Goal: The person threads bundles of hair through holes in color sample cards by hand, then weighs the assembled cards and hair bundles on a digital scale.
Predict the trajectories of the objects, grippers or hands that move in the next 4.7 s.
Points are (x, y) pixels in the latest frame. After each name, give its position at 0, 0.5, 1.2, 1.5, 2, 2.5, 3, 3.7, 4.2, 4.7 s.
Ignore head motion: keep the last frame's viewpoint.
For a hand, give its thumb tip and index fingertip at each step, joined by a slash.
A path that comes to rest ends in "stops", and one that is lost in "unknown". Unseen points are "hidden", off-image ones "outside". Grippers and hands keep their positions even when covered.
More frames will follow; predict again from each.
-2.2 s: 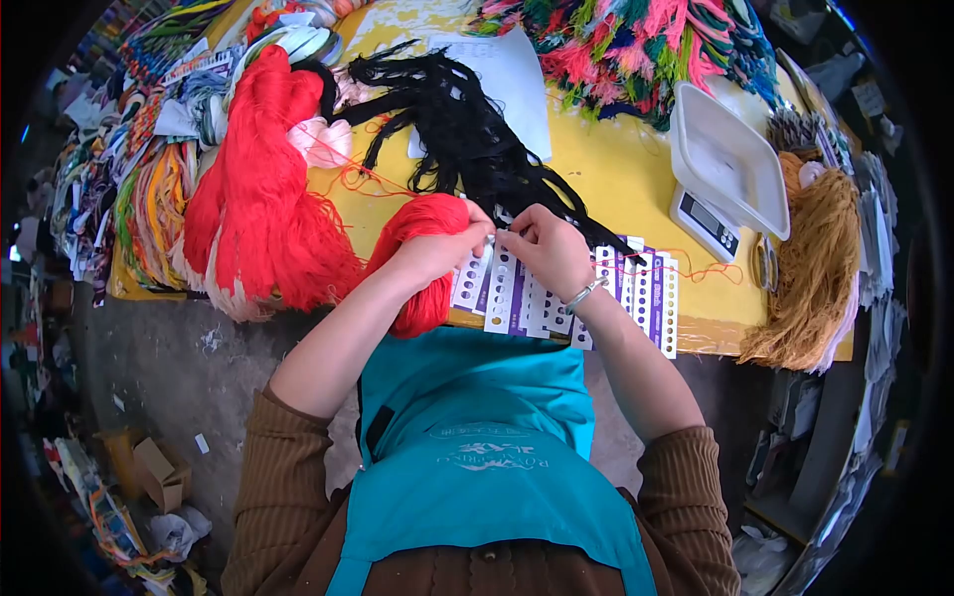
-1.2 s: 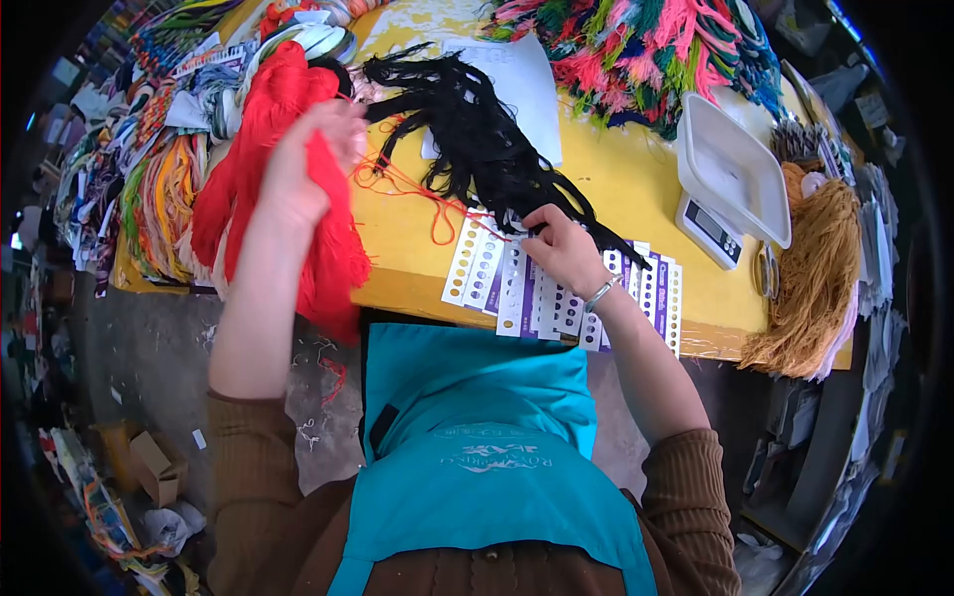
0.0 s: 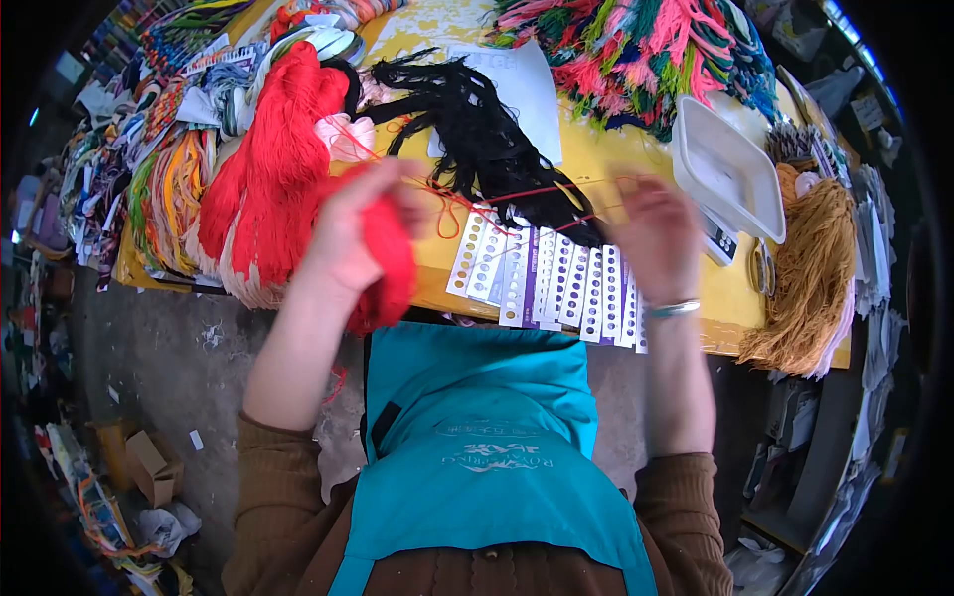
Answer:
red thread skein: (380, 246) (407, 239) (468, 246) (467, 241) (464, 240) (461, 235) (484, 233) (432, 211) (473, 247) (333, 226)
red thread strand: (529, 192) (598, 193) (674, 279) (676, 279) (675, 280) (671, 283) (666, 280) (499, 215) hidden hidden
left hand: (375, 164)/(411, 163) (415, 169)/(446, 166) (546, 238)/(550, 235) (546, 233)/(550, 240) (544, 235)/(548, 242) (532, 232)/(535, 239) (557, 240)/(553, 244) (440, 136)/(474, 139) (507, 197)/(548, 203) (294, 126)/(326, 102)
right hand: (678, 193)/(664, 190) (735, 197)/(731, 184) (566, 233)/(565, 235) (564, 236)/(563, 238) (562, 236)/(564, 240) (552, 240)/(561, 242) (558, 221)/(560, 230) (550, 235)/(551, 232) (520, 227)/(518, 226) (806, 247)/(802, 251)

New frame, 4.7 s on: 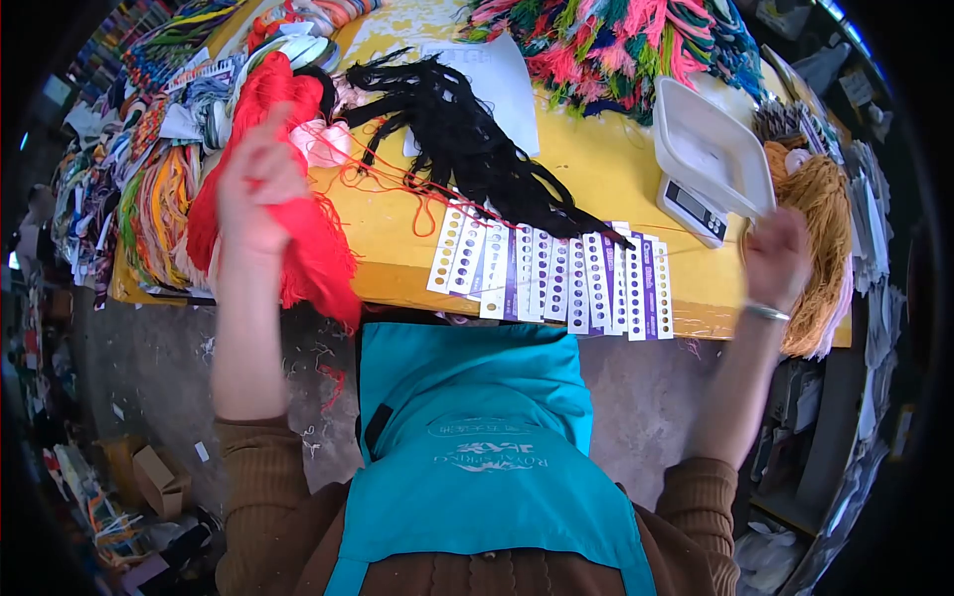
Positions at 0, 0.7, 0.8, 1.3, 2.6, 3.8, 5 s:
red thread skein: (306, 231) (439, 252) (441, 252) (456, 249) (459, 235) (435, 221) (445, 211)
red thread strand: hidden (676, 290) (677, 290) (678, 290) (671, 292) (531, 241) (526, 223)
left hand: (261, 137)/(291, 111) (529, 227)/(534, 231) (532, 228)/(533, 231) (545, 244)/(543, 237) (530, 233)/(531, 241) (508, 234)/(506, 228) (504, 200)/(505, 210)
right hand: (797, 223)/(793, 228) (560, 231)/(559, 233) (557, 233)/(557, 235) (570, 227)/(564, 229) (548, 237)/(557, 236) (554, 223)/(558, 227) (556, 234)/(557, 231)

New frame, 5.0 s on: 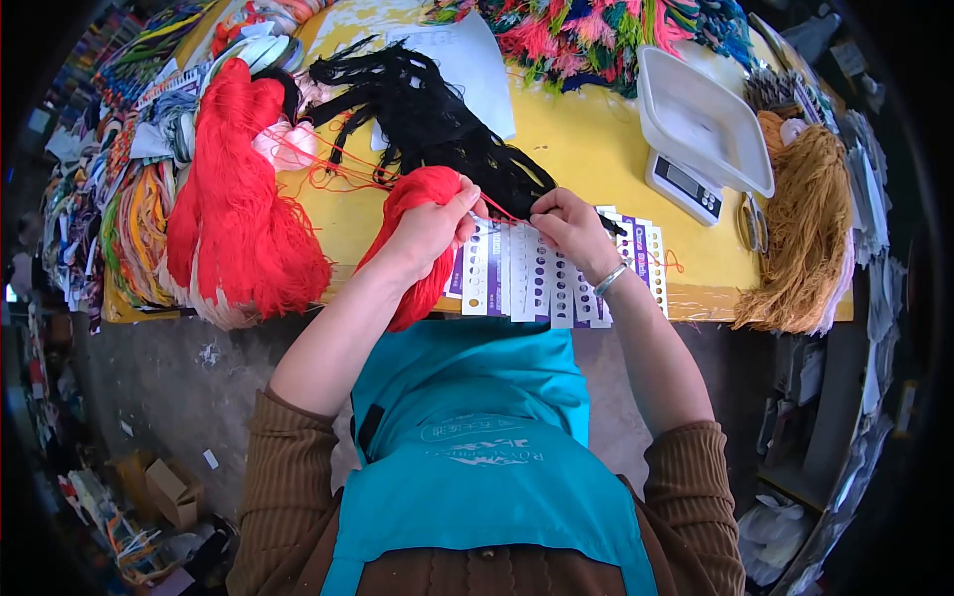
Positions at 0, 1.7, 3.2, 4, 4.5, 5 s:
red thread skein: (413, 209) (121, 367) (356, 294) (326, 317) (443, 254) (458, 250)
red thread strand: (502, 213) (422, 196) hidden hidden hidden hidden
right hand: (537, 222)/(537, 218) (536, 220)/(530, 216) (458, 268)/(446, 268) (816, 191)/(809, 181) (556, 228)/(555, 226) (570, 220)/(567, 220)

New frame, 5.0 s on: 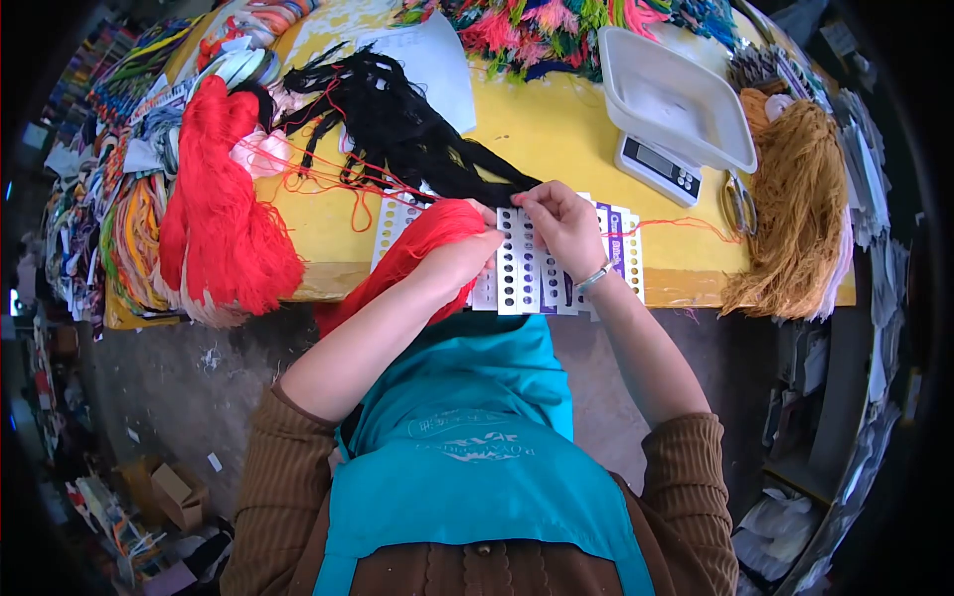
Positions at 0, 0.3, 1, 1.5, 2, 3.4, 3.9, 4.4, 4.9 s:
red thread skein: (417, 243) (417, 242) (422, 228) (422, 224) (355, 245) (368, 260) (372, 242) (418, 241) (428, 236)
red thread strand: (651, 223) (651, 223) (646, 222) (632, 231) (442, 191) hidden hidden hidden hidden
red thread strand: hidden hidden hidden hidden hidden (491, 203) (594, 215) (654, 226) (657, 230)
left hand: (502, 233)/(498, 224) (500, 233)/(494, 217) (500, 214)/(501, 224) (503, 210)/(507, 227) (377, 145)/(360, 161) (385, 189)/(428, 184) (386, 162)/(419, 160) (509, 216)/(515, 222) (519, 220)/(522, 220)
right hand: (527, 206)/(525, 207) (524, 213)/(525, 213) (513, 214)/(523, 217) (503, 202)/(522, 208) (511, 215)/(522, 206) (604, 175)/(587, 177) (770, 172)/(764, 157) (542, 217)/(543, 217) (536, 218)/(538, 221)

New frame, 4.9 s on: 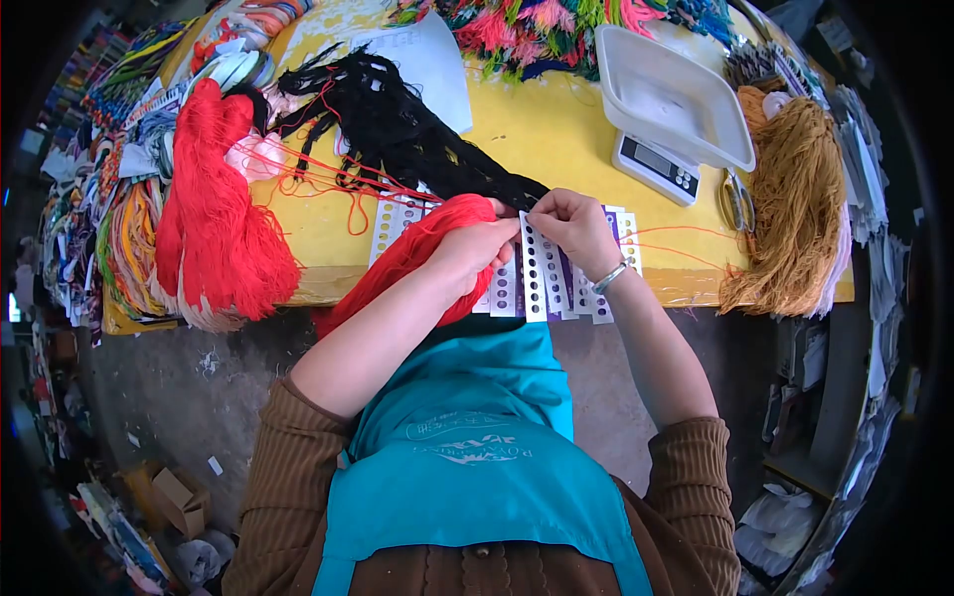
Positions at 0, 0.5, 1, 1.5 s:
red thread strand: (656, 229) (651, 251) stops
right hand: (534, 219)/(536, 222) (518, 225)/(531, 221) (533, 194)/(532, 209) (520, 207)/(534, 211)

